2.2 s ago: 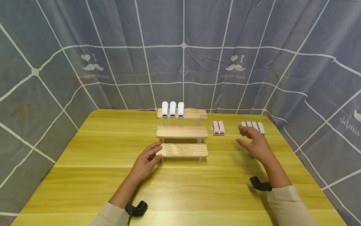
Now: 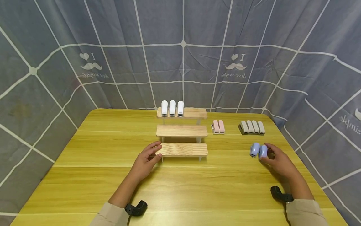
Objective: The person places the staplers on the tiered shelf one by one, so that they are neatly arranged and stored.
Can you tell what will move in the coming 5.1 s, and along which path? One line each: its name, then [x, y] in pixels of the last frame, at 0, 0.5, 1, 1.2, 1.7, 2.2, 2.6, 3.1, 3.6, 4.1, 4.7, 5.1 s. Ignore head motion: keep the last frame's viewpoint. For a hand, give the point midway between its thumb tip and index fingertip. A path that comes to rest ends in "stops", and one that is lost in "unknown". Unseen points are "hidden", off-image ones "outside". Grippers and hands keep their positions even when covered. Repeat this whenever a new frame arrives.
light blue mini stapler: [263, 152] [263, 152] [263, 152] [264, 150] [265, 148] [264, 146] [259, 145] [250, 144] [239, 141] [229, 137] [216, 131] [209, 127]
right hand: [261, 152] [261, 152] [262, 151] [263, 149] [264, 147] [263, 146] [257, 145] [248, 144] [238, 141] [227, 137] [214, 131] [206, 127]

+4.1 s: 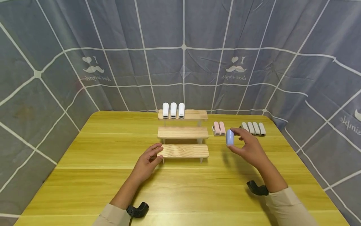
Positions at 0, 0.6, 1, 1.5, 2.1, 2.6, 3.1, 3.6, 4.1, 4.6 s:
light blue mini stapler: [230, 138] [217, 132] [209, 128] [202, 118] [195, 112] [191, 111] stops
right hand: [228, 138] [215, 133] [207, 128] [200, 118] [192, 112] [188, 110] [187, 110] [187, 110] [188, 110] [198, 114]

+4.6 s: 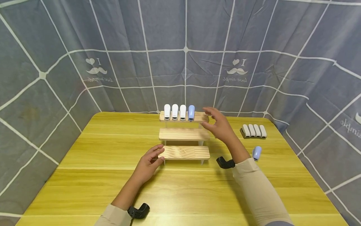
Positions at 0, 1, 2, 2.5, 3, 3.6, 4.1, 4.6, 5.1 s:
light blue mini stapler: [257, 153] [257, 153] [257, 152] [257, 152] [257, 152] [256, 152] [254, 151] [244, 147] [236, 139]
right hand: [200, 115] [244, 135] [254, 148] [254, 151] [254, 152] [255, 152] [253, 150] [242, 145] [234, 138]

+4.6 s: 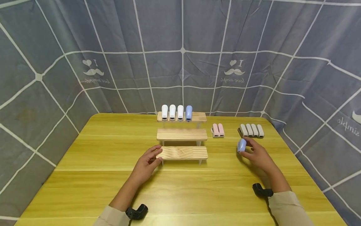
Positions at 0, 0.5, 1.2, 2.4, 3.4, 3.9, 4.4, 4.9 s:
light blue mini stapler: [241, 146] [233, 138] [220, 128] [200, 112] stops
right hand: [240, 145] [231, 137] [218, 128] [197, 111] [195, 112] [209, 118] [217, 126] [218, 128]

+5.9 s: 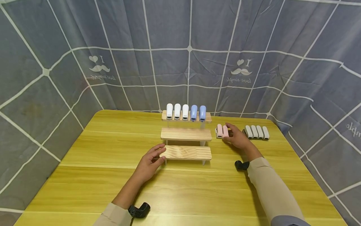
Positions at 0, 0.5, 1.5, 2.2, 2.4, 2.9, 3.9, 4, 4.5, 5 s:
pink mini stapler: [226, 131] [226, 133] [227, 133] [227, 131] [227, 130] [222, 129] [195, 130] [191, 131] [178, 132] [170, 133]
right hand: [223, 130] [223, 132] [225, 131] [224, 130] [224, 129] [218, 128] [191, 129] [187, 130] [173, 131] [167, 133]

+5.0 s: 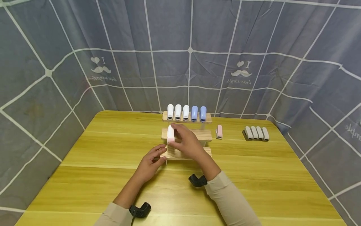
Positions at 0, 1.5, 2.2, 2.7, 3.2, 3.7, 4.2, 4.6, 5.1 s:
right hand: [167, 134] [167, 131] [168, 131] [185, 124] [215, 121] [220, 128] [218, 129] stops

